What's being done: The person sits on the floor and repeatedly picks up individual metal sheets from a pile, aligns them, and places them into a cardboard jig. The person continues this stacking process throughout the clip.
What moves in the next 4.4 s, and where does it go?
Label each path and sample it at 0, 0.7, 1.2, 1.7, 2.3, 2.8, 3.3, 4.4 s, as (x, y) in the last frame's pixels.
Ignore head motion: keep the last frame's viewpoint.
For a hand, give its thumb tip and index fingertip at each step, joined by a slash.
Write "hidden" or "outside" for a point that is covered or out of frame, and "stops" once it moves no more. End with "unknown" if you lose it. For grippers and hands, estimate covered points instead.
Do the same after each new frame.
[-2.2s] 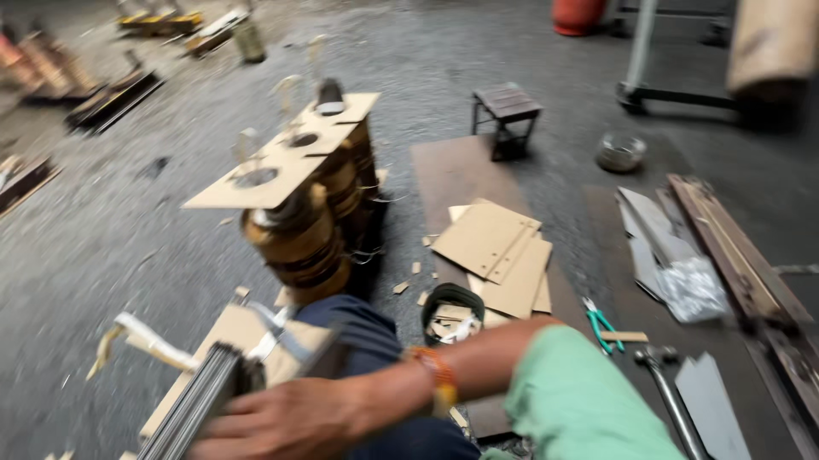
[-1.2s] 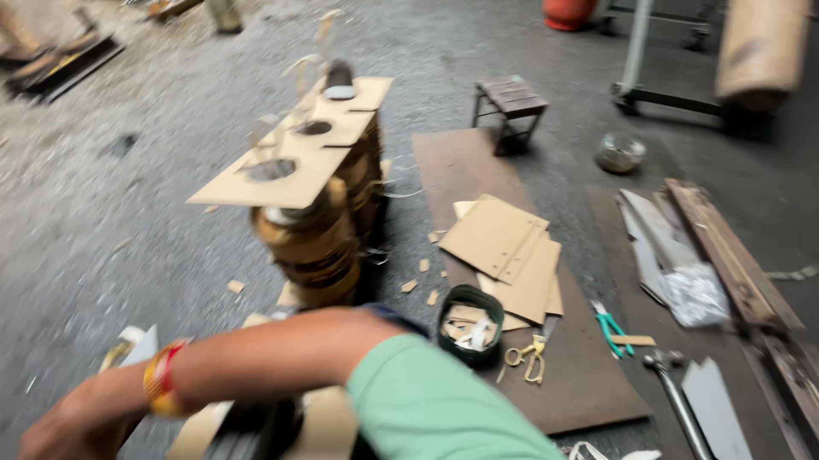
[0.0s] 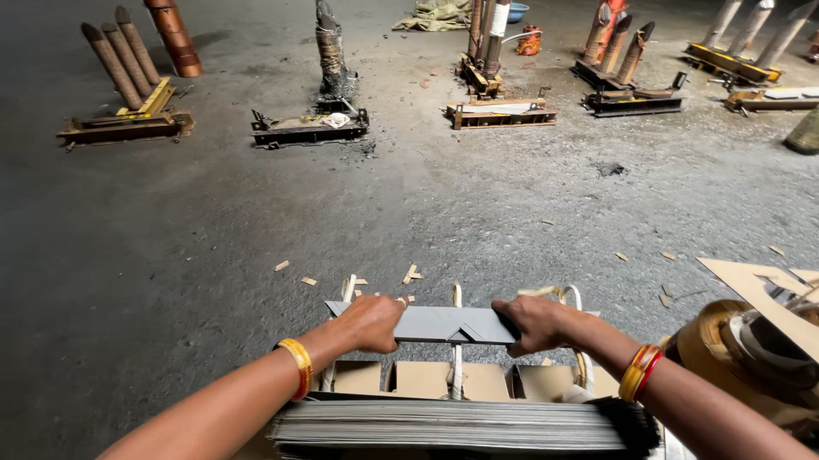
large pile of notched grey metal sheets: (456, 323) (455, 329) (453, 335) (447, 347) (453, 355) stops
small bunch of notched grey metal sheets: hidden hidden hidden hidden (464, 373) outside outside outside
left hand: (398, 338)/(414, 300) (417, 379)/(425, 306) (416, 412)/(416, 341) (394, 449)/(384, 374) (396, 457)/(390, 388) outside outside outside
right hand: (501, 353)/(487, 314) (499, 381)/(485, 319) (502, 407)/(494, 346) (488, 448)/(468, 364) outside/(471, 357) outside outside outside

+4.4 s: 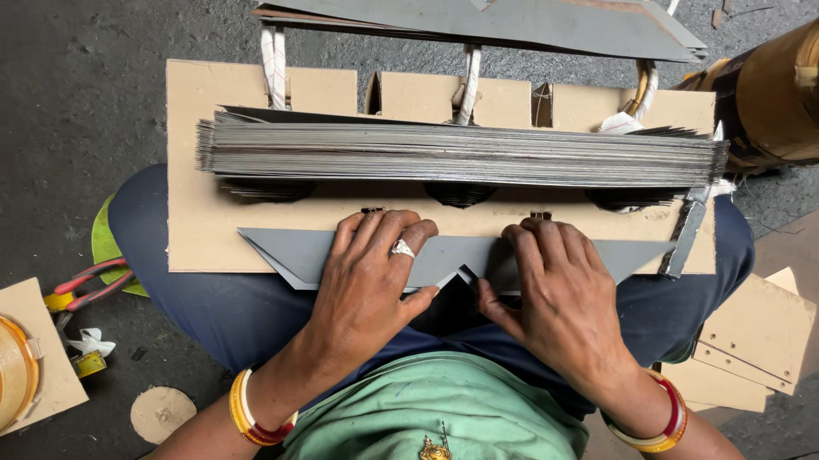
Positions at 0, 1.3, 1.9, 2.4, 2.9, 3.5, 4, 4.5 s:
single notched grey metal sheet: hidden hidden (473, 254) (434, 226) (435, 174) (431, 179) (414, 175) (420, 181)
left hand: (432, 294)/(429, 229) (438, 276)/(422, 220) (435, 269)/(440, 246) (213, 201)/(207, 198) (184, 165)/(121, 145) (251, 176)/(219, 159) (244, 179)/(220, 166) (240, 180)/(188, 162)
right hand: (481, 288)/(515, 227) (466, 279)/(489, 217) (536, 266)/(540, 247) (538, 254)/(535, 237) (514, 208)/(520, 202) (521, 217)/(528, 212) (492, 202)/(499, 196) (473, 197)/(482, 180)

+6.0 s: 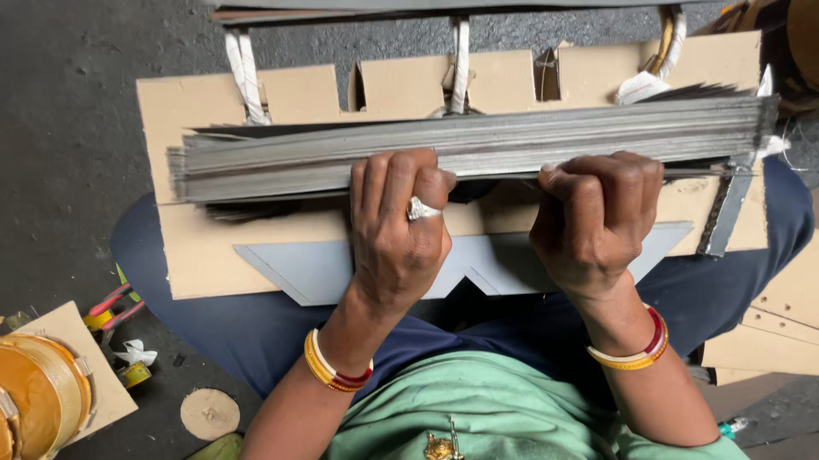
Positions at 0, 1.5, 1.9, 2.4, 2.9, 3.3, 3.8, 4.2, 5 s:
single notched grey metal sheet: (480, 178) (483, 171) (469, 171) (461, 177) (457, 188) (447, 194) (454, 184) (456, 189) hidden
knife with black taped handle: (737, 179) (712, 233) (649, 205) (660, 143) (672, 76) (659, 80) stops
left hand: (440, 168)/(438, 180) (447, 159)/(446, 159) (441, 158)/(444, 165) (447, 168)/(448, 163) (301, 191)/(297, 190) (296, 202)/(292, 221) (306, 192)/(316, 199) (309, 193)/(312, 211) (447, 304)/(432, 240)
right hand: (554, 166)/(554, 176) (697, 228)/(745, 226) (638, 228)/(675, 212) (802, 294)/(804, 241) (683, 132)/(708, 103) (608, 191)/(611, 192) (629, 185)/(626, 184) (630, 185)/(620, 187) (487, 300)/(505, 240)

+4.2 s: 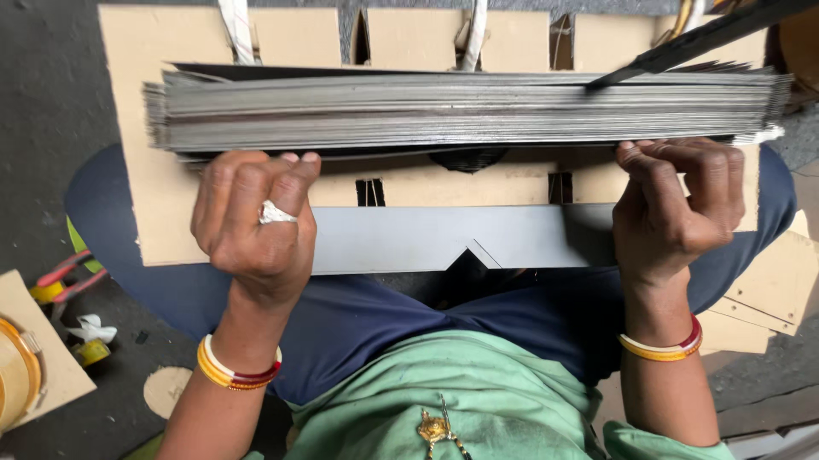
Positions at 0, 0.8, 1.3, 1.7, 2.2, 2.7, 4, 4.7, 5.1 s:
single notched grey metal sheet: hidden (461, 237) (475, 245) (490, 215) (550, 160) (567, 156) (493, 138) (487, 142) (485, 138)
left hand: (308, 142)/(311, 161) (446, 272)/(436, 204) (435, 259)/(429, 225) (405, 233)/(429, 216) (440, 182)/(489, 152) (505, 165)/(539, 141) (474, 137)/(473, 138) (333, 136)/(338, 149) (323, 135)/(328, 153)
right hand: (639, 155)/(630, 157) (488, 269)/(511, 207) (492, 257)/(525, 214) (685, 226)/(679, 212) (776, 135)/(792, 119) (801, 136)/outside (783, 179)/(772, 133) (705, 161)/(680, 146) (689, 158)/(670, 148)

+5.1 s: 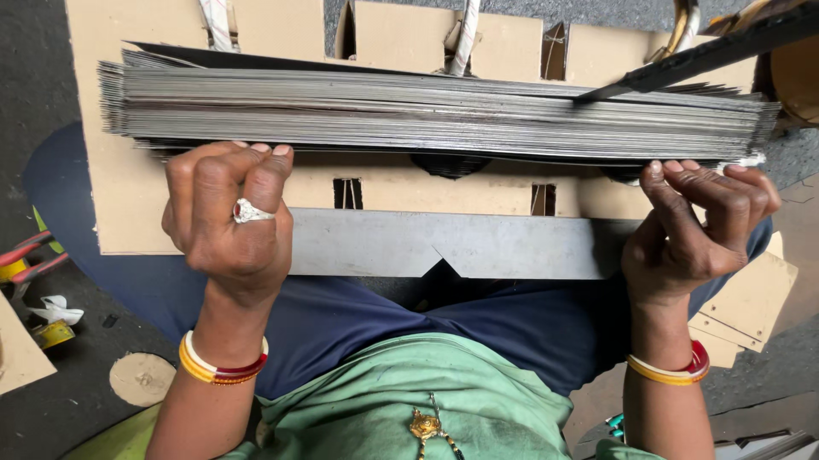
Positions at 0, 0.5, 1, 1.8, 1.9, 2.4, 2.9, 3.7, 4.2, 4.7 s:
single notched grey metal sheet: hidden hidden (434, 245) (433, 242) (433, 241) (431, 241) (428, 244) (464, 257) (435, 225) (404, 152)
left hand: (280, 140)/(283, 161) (399, 250)/(385, 198) (417, 280)/(406, 216) (418, 282)/(405, 214) (418, 282)/(405, 214) (419, 284)/(406, 214) (422, 285)/(405, 218) (427, 269)/(423, 241) (201, 191)/(193, 192) (112, 125)/(94, 125)
right hand: (660, 186)/(642, 174) (496, 278)/(525, 216) (457, 281)/(472, 220) (457, 288)/(475, 221) (456, 289)/(475, 222) (457, 287)/(474, 223) (454, 287)/(475, 223) (489, 280)/(526, 250) (515, 252)/(511, 226) (501, 175)/(494, 163)

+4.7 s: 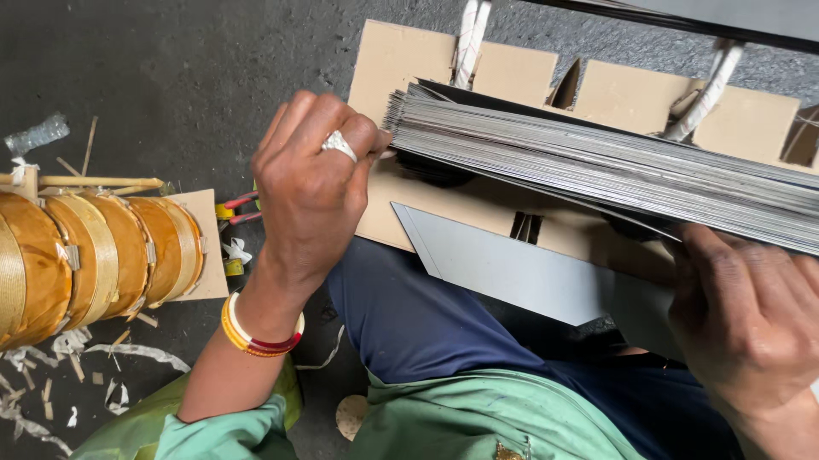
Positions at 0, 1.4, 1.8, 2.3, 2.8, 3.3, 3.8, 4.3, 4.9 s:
single notched grey metal sheet: (608, 213) (665, 223) (661, 228) (650, 226) (685, 231) (699, 222) (691, 222) (682, 225) (672, 226)
left hand: (376, 145)/(372, 145) (628, 208)/(620, 216) (613, 205)/(611, 207) (507, 210)/(501, 187) (634, 191)/(633, 206) (622, 196)/(641, 202) (616, 199)/(636, 211) (621, 201)/(636, 211) (624, 209)/(634, 209)
right hand: (700, 256)/(696, 243) (755, 240)/(757, 263) (750, 247)/(764, 242) outside outside outside outside outside outside

